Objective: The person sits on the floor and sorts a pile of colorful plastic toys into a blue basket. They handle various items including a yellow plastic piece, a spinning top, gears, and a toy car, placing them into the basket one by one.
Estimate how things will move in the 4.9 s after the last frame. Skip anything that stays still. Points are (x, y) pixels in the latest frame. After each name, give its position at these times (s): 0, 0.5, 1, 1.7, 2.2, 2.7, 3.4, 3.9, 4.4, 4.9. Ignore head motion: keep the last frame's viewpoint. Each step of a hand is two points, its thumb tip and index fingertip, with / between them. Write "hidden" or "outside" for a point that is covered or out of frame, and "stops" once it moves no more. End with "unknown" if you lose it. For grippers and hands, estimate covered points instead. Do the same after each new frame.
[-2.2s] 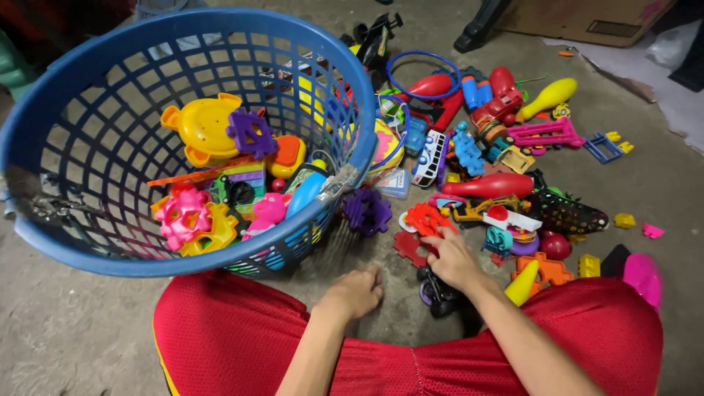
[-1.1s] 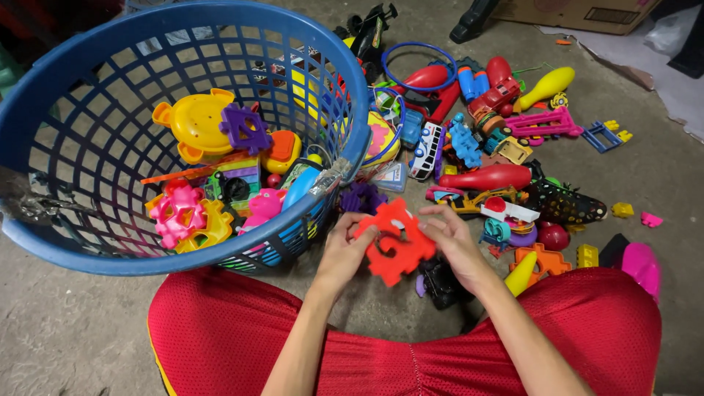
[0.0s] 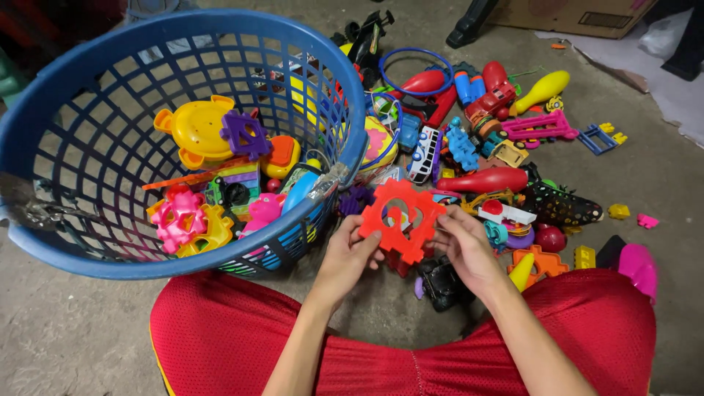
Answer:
orange-red puzzle tile with number 2 cutout: (401, 220) (341, 155) (259, 165) stops
dark red puzzle tile with cross and hexagon cutouts: (398, 262) (398, 262) (398, 262) (398, 262) (398, 262) (398, 262) (398, 262) (398, 262) (403, 249) (423, 219)
black toy monster truck: (444, 285) (444, 285) (444, 285) (444, 285) (449, 276) (469, 272) (443, 283) (401, 295) stops
left hand: (379, 235)/(379, 228) (287, 186)/(265, 153) (150, 157)/(106, 135) (381, 258)/(382, 255) (374, 305)/(366, 292) (372, 302)/(362, 286) (370, 302)/(360, 288) (363, 296)/(353, 282) (380, 241)/(369, 238) (381, 227)/(374, 219)
right hand: (444, 216)/(439, 216) (405, 176)/(396, 175) (288, 147)/(291, 107) (443, 244)/(445, 243) (439, 283)/(466, 251) (459, 277)/(488, 238) (430, 285)/(457, 246) (426, 240)/(425, 233) (416, 251)/(421, 231) (428, 224)/(428, 209)

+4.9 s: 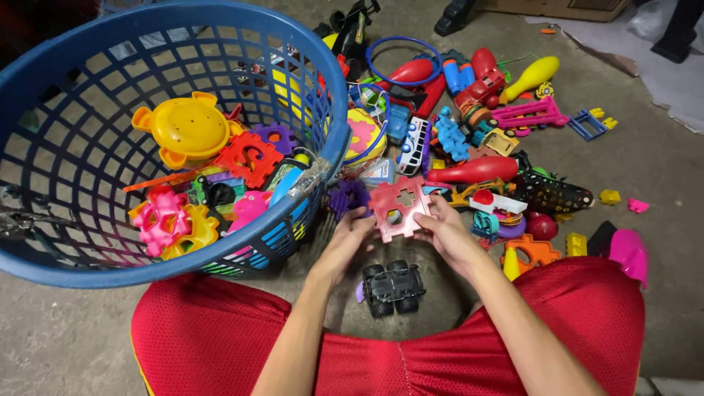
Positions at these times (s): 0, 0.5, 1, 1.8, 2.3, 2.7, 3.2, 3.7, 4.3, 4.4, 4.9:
dark red puzzle tile with cross and hexagon cutouts: (399, 208) (396, 216) (400, 220) (406, 217) (404, 216) (409, 186) (212, 143) (212, 132) (234, 172) stops
left hand: (371, 219)/(365, 212) (371, 221)/(378, 218) (370, 224)/(377, 224) (379, 228)/(371, 214) (368, 223)/(369, 213) (371, 208)/(376, 208) (171, 155)/(175, 169) (164, 151)/(134, 135) (155, 144)/(135, 130) (136, 146)/(142, 144) (380, 217)/(384, 213)
right hand: (418, 215)/(418, 200) (430, 215)/(427, 208) (436, 213)/(433, 205) (441, 208)/(436, 201) (444, 210)/(439, 204) (441, 164)/(431, 157) (233, 147)/(226, 119) (231, 149)/(231, 120) (236, 107)/(221, 105) (315, 137)/(304, 138) (516, 188)/(508, 188)

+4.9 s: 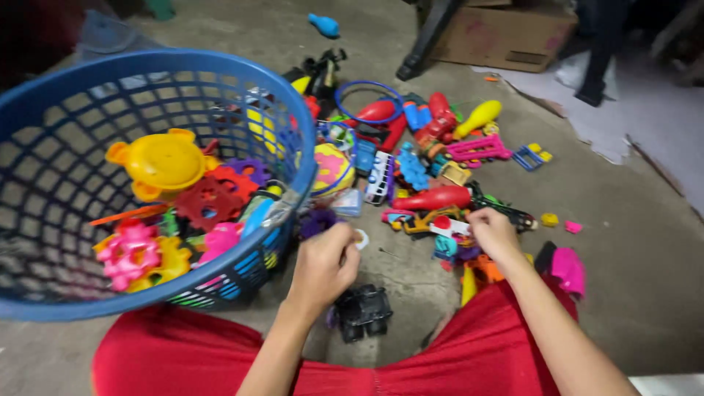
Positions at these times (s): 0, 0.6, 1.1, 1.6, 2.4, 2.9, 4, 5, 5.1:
small white toy house: (454, 228) (454, 228) (449, 225) (426, 257) (384, 237) (326, 267) (322, 258) (342, 247) (351, 248)
teal curly plastic toy: (445, 247) (436, 241) (398, 272) stops
left hand: (352, 243)/(356, 240) (348, 284)/(346, 278) (348, 283)/(345, 279) (348, 284)/(345, 279) (349, 263)/(344, 261) (317, 259)/(306, 254) (325, 264)/(302, 258) (327, 251)/(327, 249) (334, 252)/(333, 247)
right hand: (477, 216)/(470, 216) (434, 250)/(443, 232) (446, 239)/(462, 227) (435, 247)/(449, 234) (395, 259)/(401, 251) (401, 255)/(398, 253) (379, 260)/(379, 243) (377, 248)/(379, 241) (374, 247)/(372, 242)

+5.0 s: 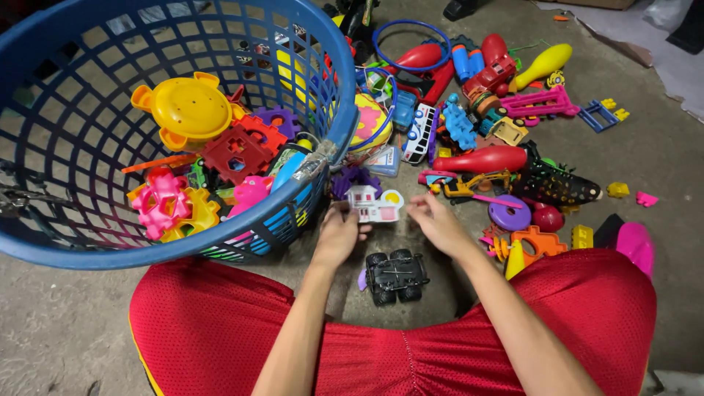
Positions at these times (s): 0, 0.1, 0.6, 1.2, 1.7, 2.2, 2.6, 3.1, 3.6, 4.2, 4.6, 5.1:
black toy monster truck: (396, 276) (396, 276) (396, 276) (396, 276) (396, 276) (396, 276) (396, 276) (392, 276) (398, 277) (412, 259) (425, 253) (411, 239)
small white toy house: (371, 206) (381, 206) (384, 203) (384, 196) (436, 147) (172, 120) (200, 225) stops
left hand: (356, 209)/(355, 207) (363, 210)/(362, 205) (366, 208)/(363, 200) (361, 197)/(362, 191) (418, 174)/(411, 137) (153, 142)/(97, 108) (383, 223)/(388, 215) (383, 297)/(380, 254) (376, 290)/(373, 268) (377, 244)/(375, 235) (388, 245)/(382, 236) (362, 246)/(352, 246)
right hand: (411, 209)/(412, 201) (408, 208)/(405, 202) (404, 213)/(401, 198) (416, 194)/(405, 185) (472, 165)/(465, 149) (254, 126)/(252, 100) (416, 211)/(410, 209) (405, 273)/(408, 268) (419, 268)/(421, 267) (450, 213)/(447, 213) (451, 213)/(450, 210) (452, 215)/(454, 214)

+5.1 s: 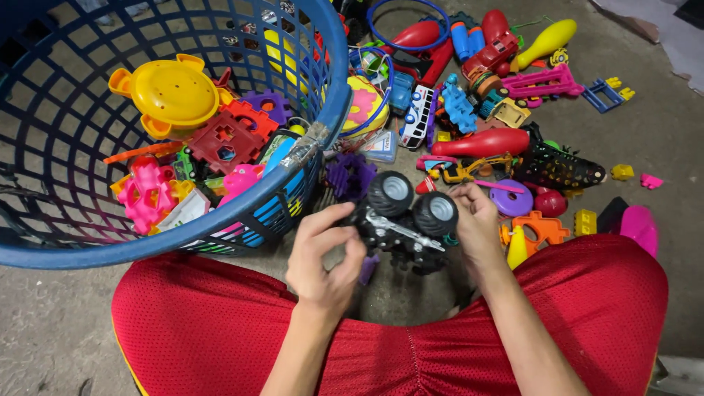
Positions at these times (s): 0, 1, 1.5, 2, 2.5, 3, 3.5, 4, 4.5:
black toy monster truck: (407, 222) (397, 221) (380, 208) (384, 215) (394, 208) (419, 202) (407, 208) (404, 210) (431, 189)
left hand: (355, 227)/(344, 227) (345, 223)/(334, 223) (345, 206)/(341, 202) (351, 205)/(347, 198) (356, 206)/(346, 198) (384, 214)/(381, 200) (391, 221)/(385, 208) (385, 216)/(371, 210) (411, 212)/(393, 179)
right hand: (448, 196)/(450, 196) (431, 207)/(435, 207) (422, 223)/(423, 219) (423, 227)/(424, 223) (424, 204)/(417, 191) (459, 186)/(438, 180) (435, 203)/(419, 197) (430, 201)/(419, 192) (470, 185)/(465, 172)

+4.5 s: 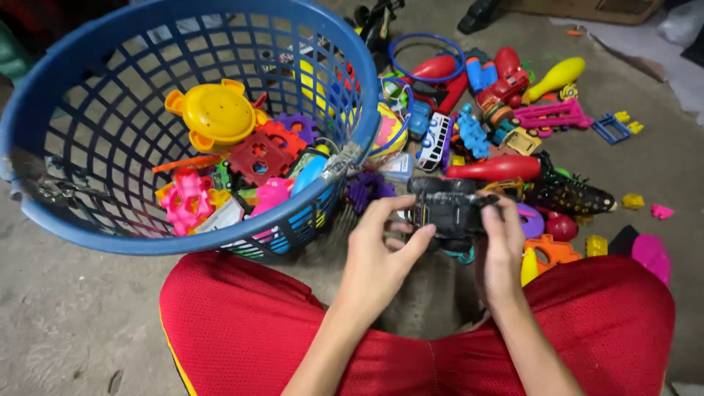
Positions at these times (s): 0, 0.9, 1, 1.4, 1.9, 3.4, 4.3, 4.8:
black toy monster truck: (448, 212) (244, 140) (244, 140) (245, 141) (307, 118) stops
flat pink plastic toy: (450, 187) (450, 187) (450, 187) (450, 187) (450, 187) (450, 217) (379, 213) (390, 220)
left hand: (431, 231)/(414, 200) (195, 143)/(204, 142) (196, 143)/(204, 142) (205, 135)/(183, 119) (190, 143)/(200, 130) (385, 281)/(373, 270) (368, 209)/(372, 209) (386, 224)/(379, 212)
right hand: (485, 209)/(480, 198) (260, 115)/(259, 122) (258, 123)/(263, 127) (256, 141)/(266, 109) (359, 110)/(351, 106) (461, 196)/(467, 196) (416, 214)/(408, 208) (409, 229)/(400, 217)

